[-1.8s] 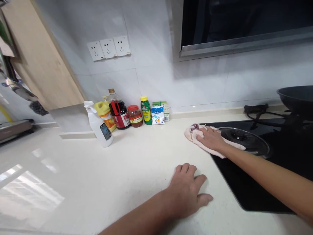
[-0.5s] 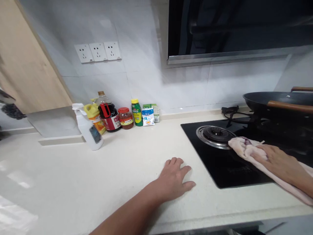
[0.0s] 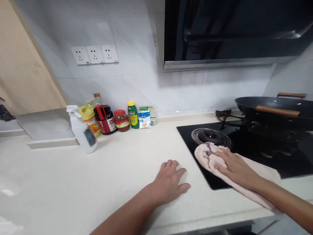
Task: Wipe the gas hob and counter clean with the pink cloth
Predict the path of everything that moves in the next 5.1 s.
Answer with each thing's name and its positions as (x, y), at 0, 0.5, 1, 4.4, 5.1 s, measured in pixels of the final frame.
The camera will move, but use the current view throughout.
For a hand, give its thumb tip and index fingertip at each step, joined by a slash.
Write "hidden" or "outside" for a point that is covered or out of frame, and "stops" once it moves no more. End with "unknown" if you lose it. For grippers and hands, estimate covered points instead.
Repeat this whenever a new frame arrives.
pink cloth: (223, 164) (190, 146) (183, 133) (258, 137) (278, 137)
right hand: (216, 164)/(213, 155) (185, 146)/(184, 140) (179, 131)/(185, 127) (268, 142)/(258, 133) (290, 141)/(294, 139)

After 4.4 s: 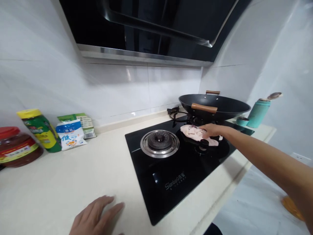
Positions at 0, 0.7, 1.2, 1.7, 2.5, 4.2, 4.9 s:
pink cloth: (198, 134) (210, 131) (224, 150) (167, 176) (178, 148) (187, 134) (154, 173)
right hand: (204, 137)/(197, 130) (216, 133)/(218, 130) (221, 150)/(226, 148) (166, 178)/(170, 170) (175, 147)/(178, 140) (185, 138)/(190, 130) (156, 182)/(160, 166)

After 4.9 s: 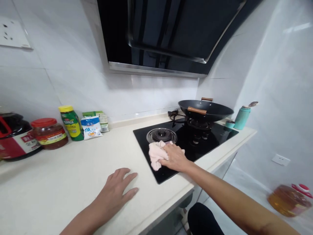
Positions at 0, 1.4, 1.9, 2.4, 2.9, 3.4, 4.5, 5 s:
pink cloth: (158, 155) (246, 150) (214, 157) (174, 167) (134, 199) (184, 157) (181, 136) (172, 127)
left hand: (134, 187)/(137, 176) (130, 185)/(133, 174) (132, 185)/(135, 174) (133, 184)/(136, 176) (128, 185)/(133, 179) (129, 181)/(133, 176) (128, 184)/(133, 177) (129, 185)/(135, 175)
right hand: (160, 160)/(163, 151) (249, 143)/(251, 139) unknown

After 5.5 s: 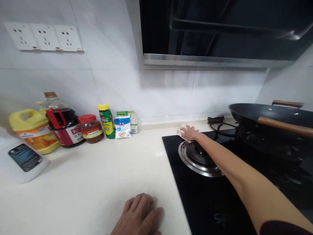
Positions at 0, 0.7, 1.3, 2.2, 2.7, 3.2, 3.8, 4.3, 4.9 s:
pink cloth: (184, 133) (169, 160) (236, 179) (215, 143) (193, 136) (194, 135) (184, 138) (180, 155) (223, 206)
left hand: (153, 232)/(162, 214) (152, 233)/(162, 218) (153, 233)/(161, 219) (153, 226)/(162, 213) unknown
right hand: (181, 134)/(181, 129) (170, 171)/(164, 156) (236, 184)/(229, 167) (215, 148)/(210, 140) (195, 141)/(191, 134) (189, 133)/(194, 128) (184, 136)/(189, 132) (168, 149)/(174, 148) (221, 204)/(215, 187)

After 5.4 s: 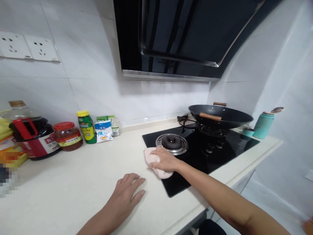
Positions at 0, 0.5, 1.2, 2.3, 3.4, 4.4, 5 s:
pink cloth: (156, 162) (168, 184) (183, 167) (151, 213) (149, 203) (137, 174) (141, 183)
left hand: (141, 190)/(146, 182) (141, 190)/(144, 187) (143, 189)/(146, 182) (141, 184)/(145, 180) (141, 188)/(143, 178) (127, 167)/(120, 154) (140, 174)/(138, 168)
right hand: (151, 168)/(150, 155) (175, 192)/(166, 179) (182, 165)/(179, 156) (151, 226)/(145, 204) (142, 165)/(146, 172) (142, 171)/(140, 164) (144, 157)/(144, 163)

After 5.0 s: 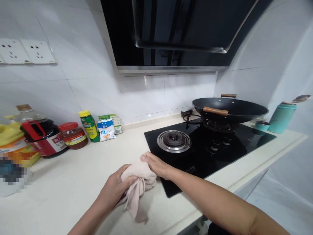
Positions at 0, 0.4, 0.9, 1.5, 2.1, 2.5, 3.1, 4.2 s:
pink cloth: (139, 183) (134, 183) (126, 177) (139, 179) (139, 179) (141, 182) (137, 190) (126, 178)
left hand: (137, 174)/(136, 167) (132, 164)/(133, 160) unknown
right hand: (141, 156)/(142, 162) (139, 175)/(138, 155) (148, 164)/(144, 164) (141, 163)/(143, 155) (142, 161)/(147, 165) (143, 161)/(146, 166) (145, 175)/(139, 163) (147, 159)/(146, 156)

